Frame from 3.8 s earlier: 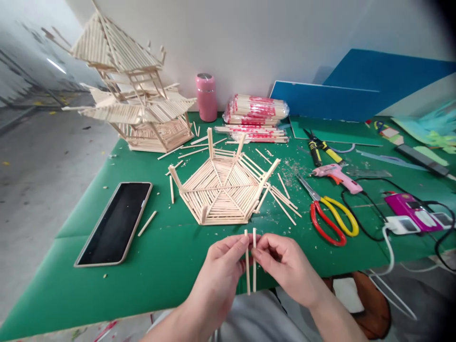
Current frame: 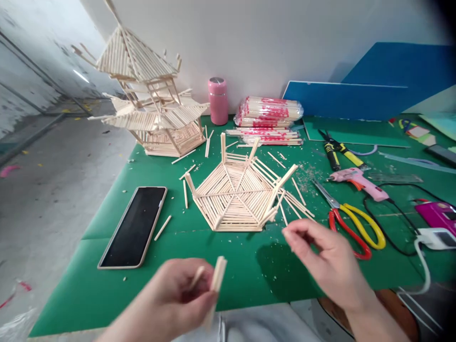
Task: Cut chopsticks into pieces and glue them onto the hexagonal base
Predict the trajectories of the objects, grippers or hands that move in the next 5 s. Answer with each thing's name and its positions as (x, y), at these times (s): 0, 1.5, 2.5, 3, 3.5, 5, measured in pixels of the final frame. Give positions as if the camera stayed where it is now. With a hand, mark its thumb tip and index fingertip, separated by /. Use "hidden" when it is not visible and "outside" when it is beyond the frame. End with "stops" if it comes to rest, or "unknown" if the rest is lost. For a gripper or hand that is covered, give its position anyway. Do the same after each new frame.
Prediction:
right hand: (289, 235)/(287, 238) (267, 257)/(267, 272) (266, 257)/(267, 268) (266, 259)/(267, 271) (267, 260)/(271, 276) (281, 275)/(286, 289)

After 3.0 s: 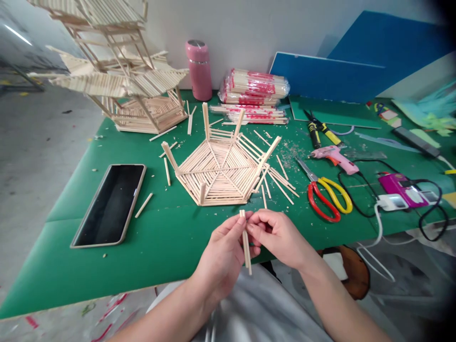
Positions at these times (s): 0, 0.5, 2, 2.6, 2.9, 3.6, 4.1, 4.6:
small bunch of chopstick pieces: (246, 242) (247, 242) (251, 237) (249, 237) (247, 236) (246, 237) (242, 251) (251, 225)
left hand: (251, 218)/(254, 215) (251, 219)/(255, 218) (251, 215)/(255, 213) (252, 215)/(254, 216) (247, 214)/(251, 215) (249, 220)/(252, 219) (244, 251)/(248, 256) (236, 233)/(236, 232)
right hand: (247, 225)/(248, 235) (249, 226)/(252, 240) (261, 238)/(265, 248) (258, 239)/(260, 248) (253, 236)/(255, 246) (247, 241)/(255, 257) (253, 249)/(262, 262) (257, 231)/(254, 219)

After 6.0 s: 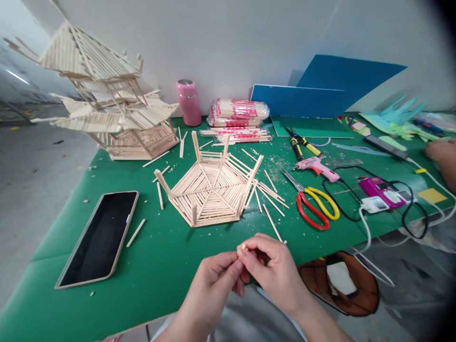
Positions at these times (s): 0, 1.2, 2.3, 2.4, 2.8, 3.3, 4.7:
scissors with red and yellow handles: (309, 199) (354, 219) (281, 270) (281, 270) (278, 278) (274, 285) (273, 288)
small bunch of chopstick pieces: (242, 255) (239, 265) (227, 259) (227, 259) (233, 264) (232, 272) (234, 273)
left hand: (251, 259)/(253, 282) (248, 249)/(253, 257) (238, 258)/(240, 280) (237, 259)/(240, 282) (237, 268)/(245, 284) (233, 276)/(232, 303) (236, 277)/(242, 296)
right hand: (241, 252)/(239, 263) (352, 218)/(344, 211) (290, 308)/(277, 247) (289, 308)/(276, 247) (282, 310)/(278, 273) (283, 308)/(274, 289) (278, 316)/(270, 289)

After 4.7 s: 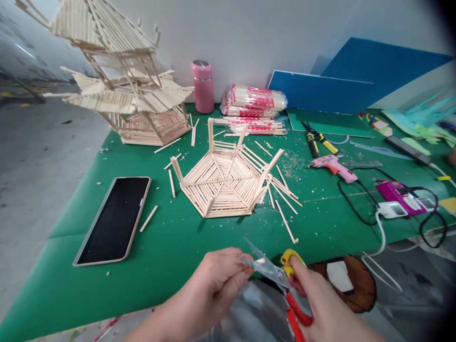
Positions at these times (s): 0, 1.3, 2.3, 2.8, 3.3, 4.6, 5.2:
scissors with red and yellow handles: (286, 283) (289, 295) (281, 277) (278, 268) (282, 276) (279, 269) (296, 271)
small bunch of chopstick pieces: (251, 266) (241, 291) (245, 256) (249, 244) (251, 256) (250, 251) (254, 265)
left hand: (254, 271)/(259, 289) (246, 295)/(245, 324) (255, 264)/(255, 267) (249, 250)/(253, 268) (253, 262)/(257, 279) (254, 256)/(263, 273) (261, 265)/(259, 290)
right hand: (290, 311)/(283, 284) (299, 326)/(284, 290) (282, 299)/(275, 275) (277, 298)/(273, 260) (283, 309)/(275, 264) (279, 296)/(278, 260) (290, 280)/(288, 278)

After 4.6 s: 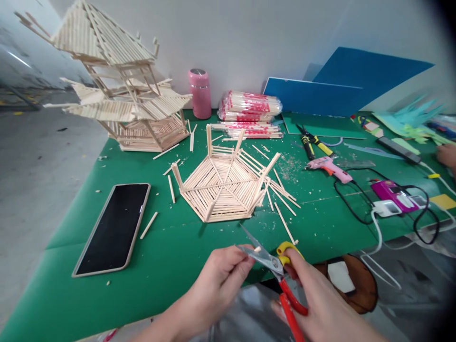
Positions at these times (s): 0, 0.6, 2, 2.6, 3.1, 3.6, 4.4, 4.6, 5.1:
scissors with red and yellow handles: (281, 272) (297, 273) (321, 207) stops
small bunch of chopstick pieces: (252, 255) (257, 268) (245, 261) (266, 256) (239, 276) (208, 311) outside outside (237, 331)
single chopstick piece: (284, 223) (284, 223) (284, 216) (287, 233) (252, 246) (216, 274) (318, 328) (328, 320) outside
left hand: (256, 260)/(265, 276) (263, 268)/(262, 294) (252, 235)/(257, 242) (273, 256)/(280, 268) (250, 260)/(259, 273) (216, 319)/(219, 305) outside (268, 320)/(277, 324) (246, 293)/(258, 292)
right hand: (282, 299)/(279, 263) (292, 282)/(290, 280) (290, 219)/(283, 215) (290, 229)/(285, 227) (275, 240)/(280, 260) (331, 240)/(342, 211) (301, 294)/(287, 296) (310, 272)/(296, 269) (243, 305)/(236, 250)

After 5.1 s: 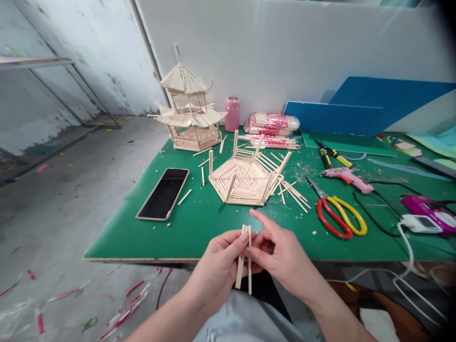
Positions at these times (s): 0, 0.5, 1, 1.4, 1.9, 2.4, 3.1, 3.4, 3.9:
small bunch of chopstick pieces: (242, 256) (251, 226) (263, 218) (250, 220) (254, 215) (251, 220) (251, 223) (250, 225) (243, 215)
single chopstick piece: (249, 258) (254, 228) (266, 218) (252, 220) (257, 215) (254, 220) (253, 223) (253, 225) (246, 215)
left hand: (251, 234)/(260, 236) (259, 210)/(264, 214) (271, 205)/(277, 217) (260, 209)/(263, 223) (262, 210)/(260, 228) (264, 208)/(264, 226) (262, 210)/(266, 223) (261, 212)/(265, 223) (248, 198)/(250, 201)
right hand: (248, 247)/(247, 212) (264, 212)/(258, 202) (271, 206)/(261, 201) (259, 211)/(250, 203) (259, 211)/(252, 209) (260, 208)/(254, 207) (261, 213)/(254, 204) (261, 214)/(254, 205) (264, 212)/(262, 218)

